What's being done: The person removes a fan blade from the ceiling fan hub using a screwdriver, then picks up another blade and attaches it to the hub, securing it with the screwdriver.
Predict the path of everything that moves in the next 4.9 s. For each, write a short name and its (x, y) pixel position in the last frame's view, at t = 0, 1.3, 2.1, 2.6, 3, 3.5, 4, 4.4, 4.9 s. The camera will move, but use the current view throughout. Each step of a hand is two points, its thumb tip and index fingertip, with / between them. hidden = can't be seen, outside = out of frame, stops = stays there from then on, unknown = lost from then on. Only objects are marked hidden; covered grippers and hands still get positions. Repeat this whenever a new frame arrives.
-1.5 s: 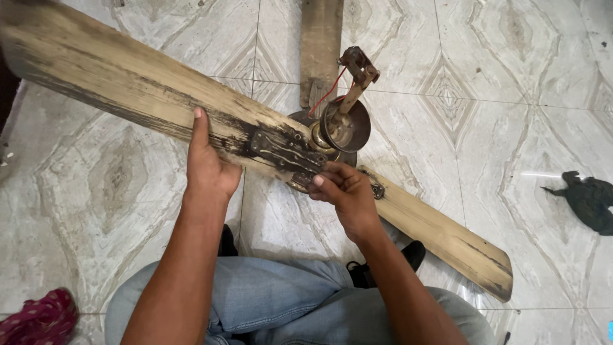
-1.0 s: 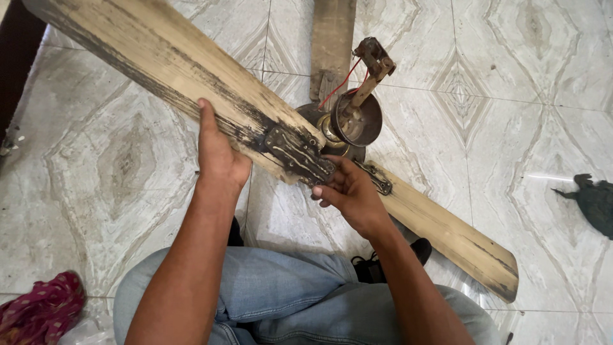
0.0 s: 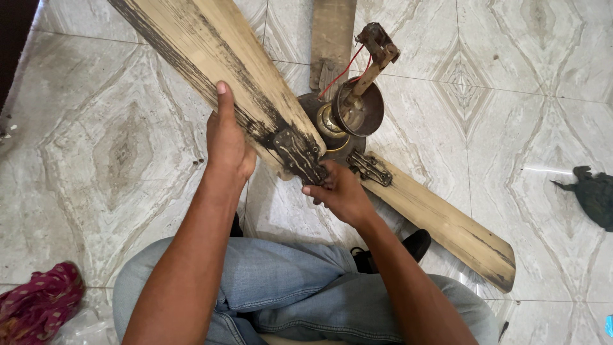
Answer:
worn tan fan blade with black streaks: (222, 75) (221, 75) (228, 73) (228, 80) (225, 77) (209, 74) (207, 73) (218, 78) (175, 116)
left hand: (220, 86)/(242, 83) (217, 81)/(240, 78) (193, 91)/(278, 75) (199, 98)/(265, 84) (202, 98)/(264, 94) (173, 90)/(253, 72) (179, 92)/(256, 70) (222, 99)/(244, 87) (242, 139)/(242, 128)
right hand: (303, 189)/(307, 170) (305, 190)/(307, 166) (304, 191)/(298, 173) (287, 204)/(286, 194) (288, 204)/(283, 189) (304, 200)/(303, 170) (308, 185)/(296, 170) (312, 179)/(309, 162) (341, 153)/(336, 147)

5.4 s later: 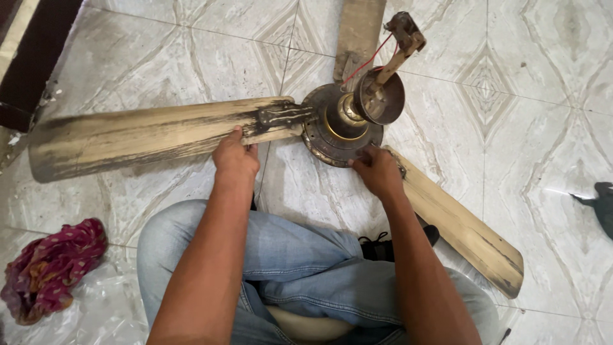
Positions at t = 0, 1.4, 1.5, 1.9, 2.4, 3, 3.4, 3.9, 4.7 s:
worn tan fan blade with black streaks: (163, 134) (139, 84) (141, 74) (148, 65) (149, 78) (163, 133) (170, 144) (166, 138) (163, 126)
ceiling fan hub with downrod and two blades: (346, 116) (346, 116) (346, 116) (346, 116) (346, 116) (346, 116) (346, 116) (346, 116) (343, 100)
small dark screw: hidden hidden hidden hidden hidden hidden (320, 184) (319, 166) (319, 166)
left hand: (238, 127)/(231, 123) (196, 80)/(188, 77) (189, 66)/(176, 62) (191, 62)/(176, 60) (205, 77)/(188, 74) (240, 124)/(235, 122) (247, 133)/(242, 135) (246, 136)/(235, 135) (249, 124)/(238, 128)
right hand: (351, 161)/(360, 153) (290, 172)/(289, 158) (278, 165)/(277, 152) (232, 136)/(231, 126) (263, 162)/(262, 163) (348, 187)/(347, 186) (326, 181)/(329, 179) (341, 163)/(342, 159) (384, 156)/(388, 162)

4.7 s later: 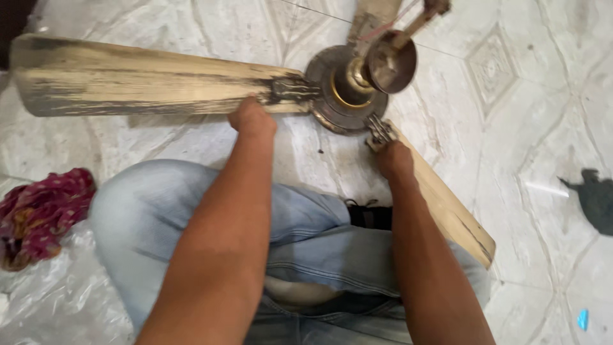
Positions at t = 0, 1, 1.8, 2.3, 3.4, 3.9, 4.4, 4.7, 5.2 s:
worn tan fan blade with black streaks: (158, 84) (169, 76) (182, 87) (176, 87) (196, 84) (199, 103) (191, 89) stops
ceiling fan hub with downrod and two blades: (351, 82) (352, 84) (365, 81) stops
left hand: (253, 94)/(240, 98) (253, 94)/(239, 93) (260, 97)/(249, 95) (261, 98)/(249, 101) (268, 100)/(255, 99) (269, 107)/(256, 107) (265, 103)/(248, 99) stops
right hand: (385, 146)/(388, 151) (371, 147)/(374, 149) (379, 132)/(380, 137) (386, 120)/(390, 131) (339, 111)/(344, 105) (345, 103)/(347, 98) (338, 107)/(342, 102) stops

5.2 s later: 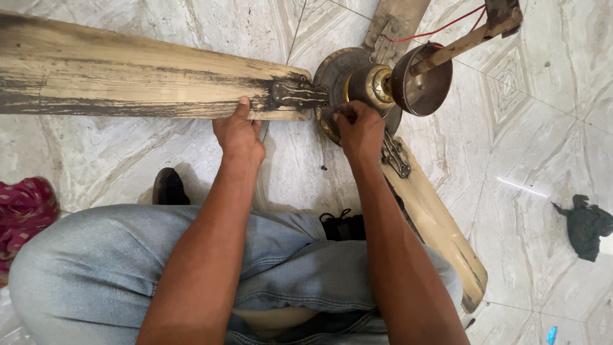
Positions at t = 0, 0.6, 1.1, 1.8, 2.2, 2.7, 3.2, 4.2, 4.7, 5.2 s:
worn tan fan blade with black streaks: (151, 79) (145, 80) (145, 81) (144, 83) (155, 96) (150, 96) (152, 104) (153, 101) (160, 98) (169, 104)
left hand: (247, 100)/(225, 92) (250, 100)/(232, 93) (250, 102)/(234, 95) (251, 104)/(234, 98) (253, 109)/(235, 103) (254, 113)/(235, 106) (255, 115)/(239, 112) (255, 116)/(236, 111) (255, 114)/(236, 107) (253, 111)/(241, 105)
right hand: (338, 117)/(342, 112) (329, 110)/(333, 102) (329, 108)/(330, 101) (327, 109)/(333, 106) (326, 106)/(335, 103) (330, 103)/(340, 110) (327, 111)/(334, 109) (328, 105)/(340, 111) (391, 152)/(418, 129) (384, 166)/(407, 166)

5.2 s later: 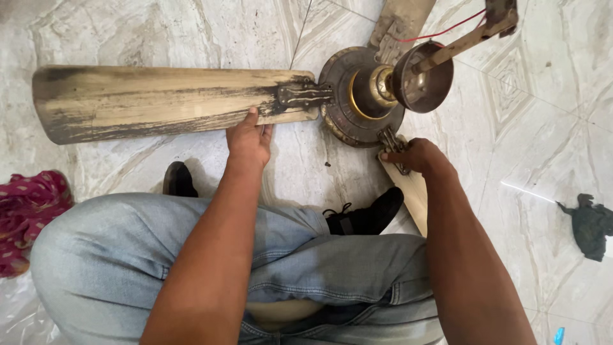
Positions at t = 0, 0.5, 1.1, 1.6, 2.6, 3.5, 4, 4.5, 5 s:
worn tan fan blade with black streaks: (177, 101) (172, 94) (171, 96) (166, 99) (175, 95) (174, 100) (172, 99) (178, 124) (173, 110)
small dark screw: (328, 164) (328, 164) hidden hidden (321, 77) (343, 97) stops
left hand: (256, 107)/(245, 102) (258, 110)/(240, 103) (257, 110)/(240, 103) (256, 111)/(239, 105) (257, 111)/(241, 100) (261, 113)/(242, 106) (265, 115)/(247, 107) (265, 131)/(255, 124) (261, 123)/(251, 114)
right hand: (383, 161)/(406, 161) (389, 161)/(407, 158) (331, 162)/(327, 159) (336, 137)/(335, 134) (330, 79)/(331, 67) (341, 97)/(344, 88) (333, 97)/(333, 89) (334, 97)/(336, 90) (343, 103)/(348, 98)

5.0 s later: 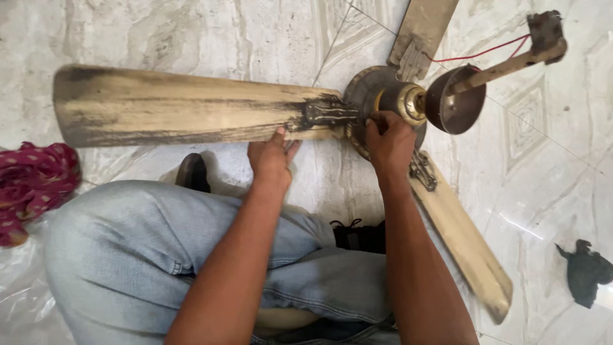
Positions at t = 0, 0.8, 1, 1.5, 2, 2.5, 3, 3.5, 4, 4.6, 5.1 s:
worn tan fan blade with black streaks: (199, 109) (197, 97) (195, 90) (190, 83) (195, 84) (195, 85) (194, 92) (198, 98) stops
left hand: (285, 131)/(275, 121) (285, 120)/(276, 110) (287, 117)/(276, 106) (288, 112)/(280, 103) (288, 113)/(278, 102) (288, 113)/(279, 102) (287, 119)/(278, 109) stops
right hand: (372, 122)/(376, 117) (366, 112)/(371, 106) (364, 105)/(368, 97) (362, 96)/(363, 90) (361, 96)/(360, 90) (359, 95)/(361, 92) (356, 96)/(366, 100) (354, 95)/(364, 99) (365, 98)/(370, 97) (356, 100)/(365, 103) (360, 101)/(360, 95)

